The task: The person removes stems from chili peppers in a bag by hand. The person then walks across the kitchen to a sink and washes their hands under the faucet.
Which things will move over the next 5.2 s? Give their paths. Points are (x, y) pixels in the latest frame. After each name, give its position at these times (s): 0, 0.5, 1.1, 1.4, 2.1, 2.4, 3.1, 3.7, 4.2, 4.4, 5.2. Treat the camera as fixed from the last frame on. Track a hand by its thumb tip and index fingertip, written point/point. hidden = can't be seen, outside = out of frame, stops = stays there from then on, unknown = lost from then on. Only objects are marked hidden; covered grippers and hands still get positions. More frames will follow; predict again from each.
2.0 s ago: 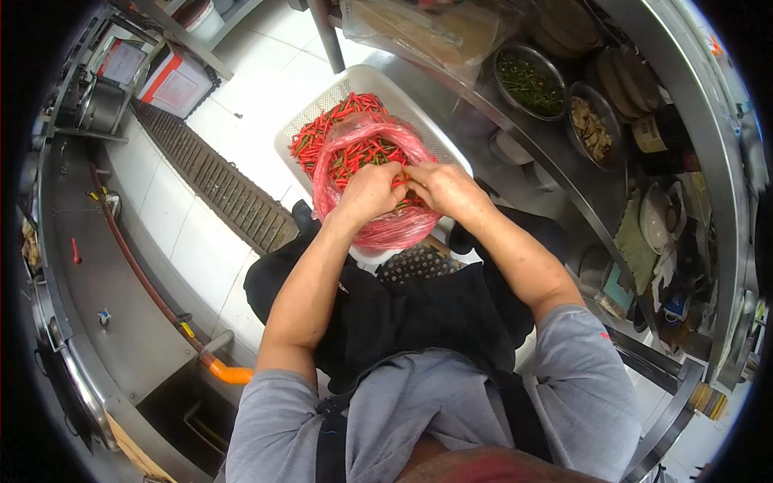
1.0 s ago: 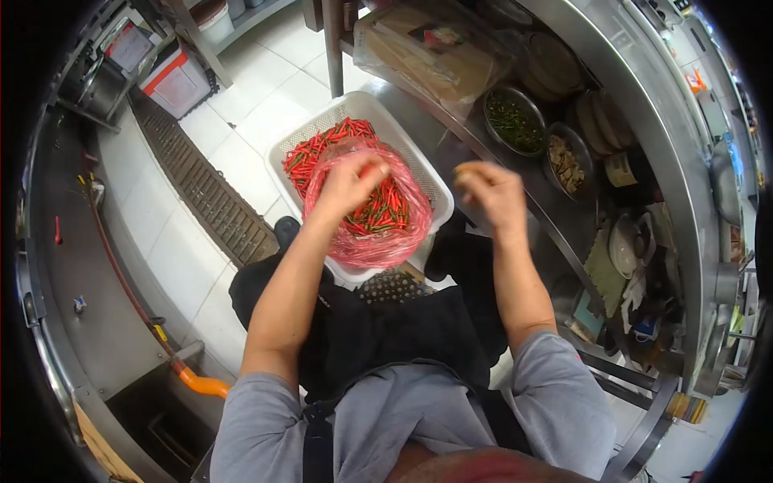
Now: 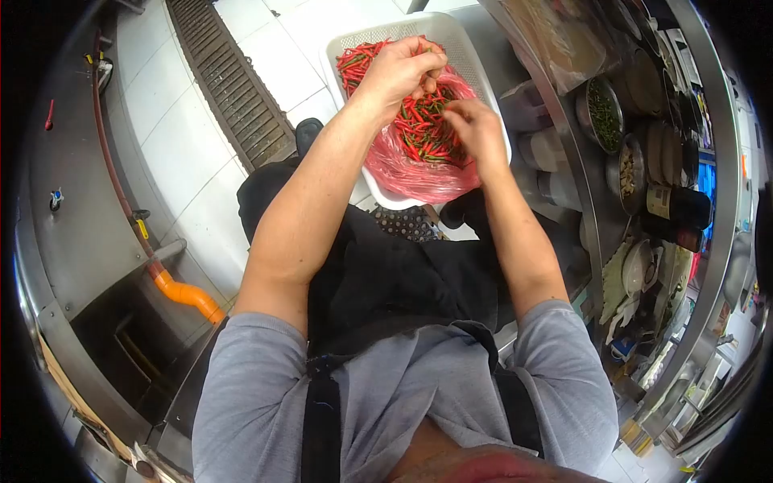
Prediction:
handful of red chili peppers: (425, 80) (462, 128) (463, 133) (459, 114) (437, 96) (434, 86) (448, 133) (447, 122) (440, 115) (436, 115) (450, 117)
left hand: (444, 55)/(443, 57) (481, 134)/(476, 137) (473, 147)/(481, 137) (475, 122)/(476, 116) (461, 78)/(456, 76) (456, 81)/(452, 82) (474, 121)/(469, 130) (471, 101)/(466, 111) (465, 95)/(460, 99) (457, 96)/(454, 99) (469, 128)/(465, 126)
right hand: (447, 112)/(451, 104) (493, 131)/(488, 126) (496, 133)/(489, 141) (539, 134)/(533, 136) (477, 146)/(486, 144) (463, 146)/(467, 148) (479, 145)/(475, 138) (611, 118)/(616, 112) (465, 139)/(469, 133) (452, 139)/(460, 135) (458, 136)/(454, 136)

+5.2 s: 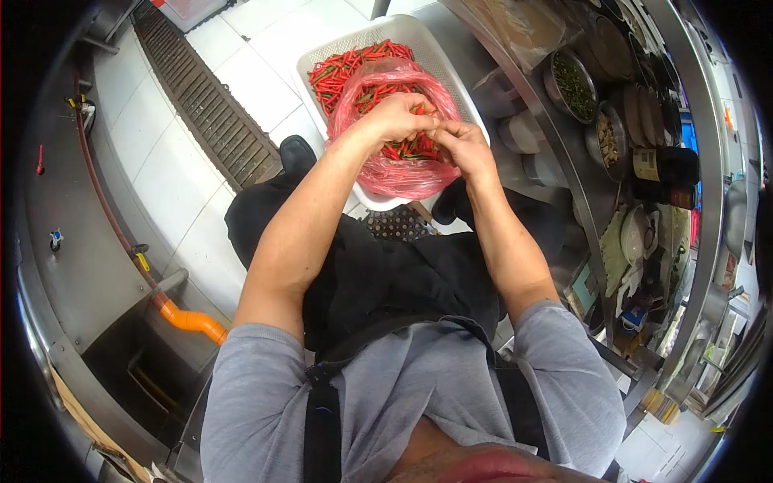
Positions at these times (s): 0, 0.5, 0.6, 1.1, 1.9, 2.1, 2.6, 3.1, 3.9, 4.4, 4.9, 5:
handful of red chili peppers: (419, 112) (408, 108) (406, 114) (420, 126) (403, 108) (400, 101) (399, 105) (407, 121) (421, 123) (412, 130) (408, 112) (408, 112)
left hand: (439, 119)/(435, 119) (417, 88)/(416, 91) (423, 92)/(423, 95) (443, 111)/(443, 111) (418, 80)/(422, 92) (408, 70)/(411, 82) (408, 74)/(412, 80) (428, 101)/(423, 103) (433, 130)/(432, 125) (437, 106)/(430, 115) (419, 84)/(425, 95) (420, 82)/(425, 92)
right hand: (430, 129)/(427, 131) (471, 111)/(464, 108) (471, 113)/(464, 107) (458, 119)/(454, 112) (530, 103)/(524, 98) (593, 88)/(597, 80) (448, 136)/(455, 133) (450, 129)/(456, 126) (436, 124)/(438, 118) (437, 130)/(435, 126) (579, 92)/(583, 86) (585, 89)/(591, 84)

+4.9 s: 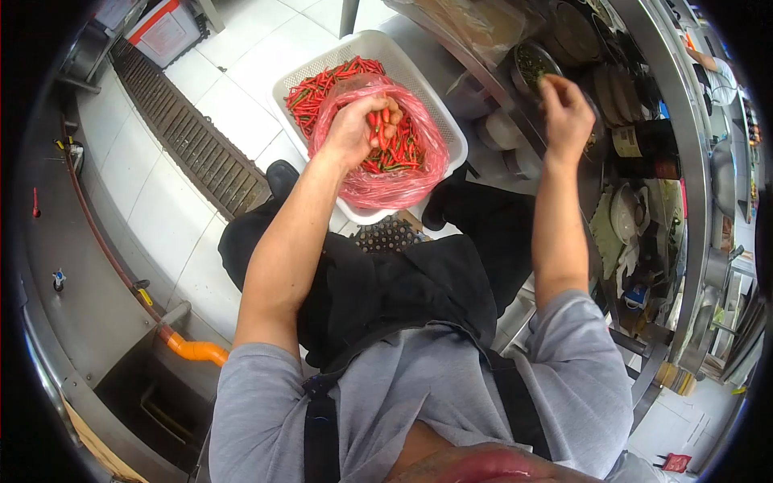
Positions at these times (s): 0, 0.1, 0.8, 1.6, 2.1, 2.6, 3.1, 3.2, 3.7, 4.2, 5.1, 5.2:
handful of red chili peppers: (379, 126) (379, 125) (377, 133) (376, 135) (382, 144) (381, 146) (384, 141) (384, 142) (384, 148) (388, 152) (387, 144) (385, 143)
left hand: (387, 98)/(394, 107) (387, 96)/(393, 104) (396, 105)/(389, 113) (396, 116)/(392, 117) (407, 123)/(402, 126) (403, 116)/(399, 126) (409, 112)/(401, 120) (408, 112)/(400, 120) (402, 118)/(400, 127) (410, 130)/(412, 128) (405, 117)/(404, 118) (405, 115)/(403, 119)
right hand: (543, 81)/(546, 75) (550, 77)/(555, 71) (408, 169)/(412, 164) (413, 144)/(417, 143) (407, 142)/(412, 149) (407, 147)/(408, 147) (407, 142)/(409, 144) (406, 142)/(409, 145) (404, 142)/(402, 139) (421, 126)/(419, 125) (415, 140)/(412, 139) (414, 140)/(413, 137)

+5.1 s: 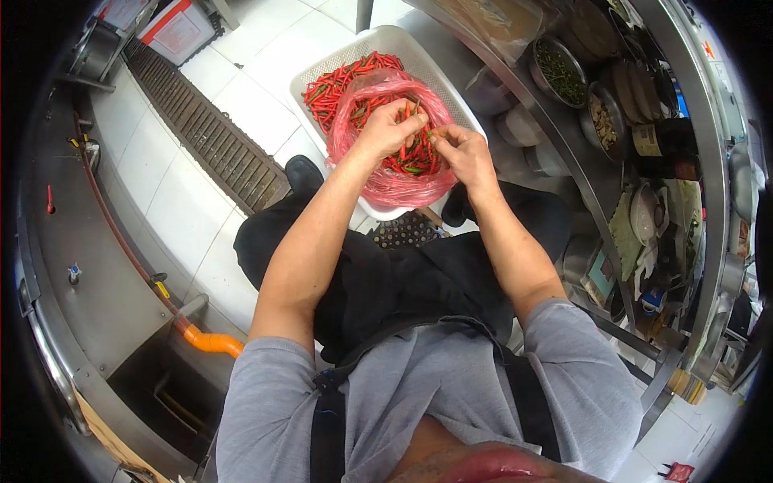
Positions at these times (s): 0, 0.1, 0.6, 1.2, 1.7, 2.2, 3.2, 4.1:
handful of red chili peppers: (406, 140) (403, 139) (398, 137) (383, 137) (405, 155) (385, 152) hidden hidden
left hand: (424, 113)/(423, 114) (423, 111)/(422, 115) (412, 108)/(408, 112) (394, 113)/(394, 115) (412, 128)/(414, 132) (389, 122)/(394, 127) (351, 87)/(346, 83) (348, 113)/(338, 108)
right hand: (434, 136)/(431, 135) (433, 136)/(432, 133) (560, 73)/(562, 66) (504, 155)/(501, 144) (542, 168)/(537, 155) (565, 162)/(557, 151) (514, 138)/(507, 144) (456, 129)/(452, 127)

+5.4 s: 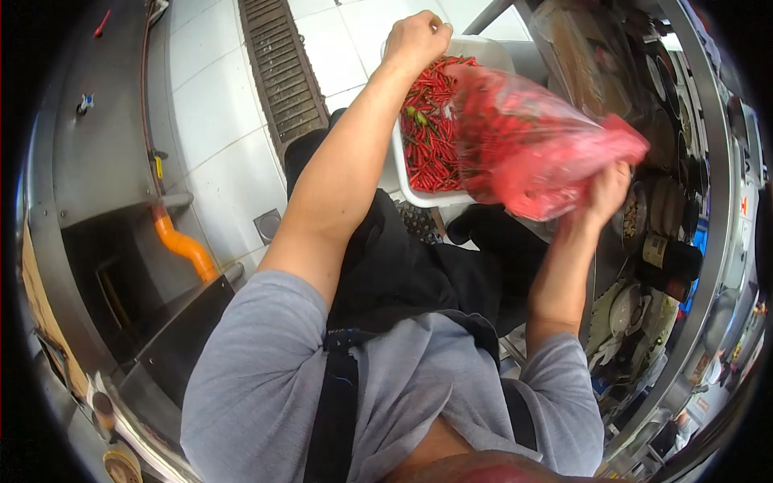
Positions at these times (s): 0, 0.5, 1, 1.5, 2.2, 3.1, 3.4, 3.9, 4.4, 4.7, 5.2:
pink plastic bag of chili peppers: (537, 145) (572, 207) (575, 216) (565, 217) (560, 210) (477, 146) (484, 148) (475, 141) (482, 141) (468, 145) (473, 146)
left hand: (449, 29)/(438, 25) (430, 68)/(422, 54) (462, 112)/(473, 98) (471, 177)/(492, 149) (448, 117)/(454, 100) (453, 94)/(456, 83) (498, 158)/(512, 153) (483, 82)/(473, 83) (488, 75)/(487, 66) (440, 169)/(438, 168) (479, 145)/(475, 137)
right hand: (602, 147)/(599, 135) (631, 221)/(631, 207) (639, 227)/(640, 208) (627, 220)/(628, 208) (620, 204)/(619, 193) (529, 160)/(537, 152) (527, 159)/(543, 151) (539, 154)/(540, 146) (526, 159)/(529, 150) (477, 193)/(478, 190) (528, 168)/(528, 164)

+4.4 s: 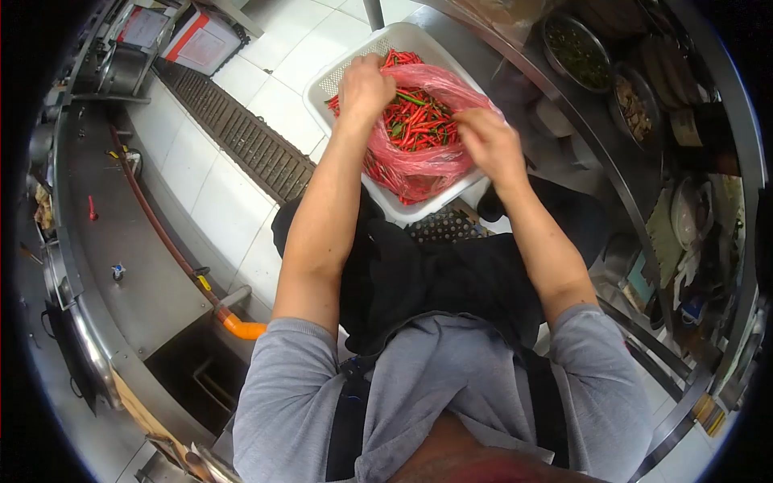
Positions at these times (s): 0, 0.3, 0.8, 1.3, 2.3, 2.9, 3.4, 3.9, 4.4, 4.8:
green chili pepper: (411, 98) (411, 98) (411, 98) (411, 98) (417, 102) hidden hidden (450, 122) stops
left hand: (385, 68)/(380, 60) (404, 179)/(404, 178) (428, 134)/(422, 128) (412, 87)/(413, 88) (413, 103)/(414, 91) (419, 108)/(422, 96) (419, 98)/(417, 92) (447, 125)/(441, 114) (447, 119)/(449, 110) (457, 127)/(457, 115)
right hand: (464, 124)/(462, 114) (449, 181)/(451, 178) (484, 128)/(484, 122) (434, 119)/(433, 108) (441, 144)/(443, 143) (452, 123)/(452, 118) (463, 120)/(463, 116) (456, 121)/(456, 118) (464, 121)/(462, 124) (461, 134)/(458, 135)

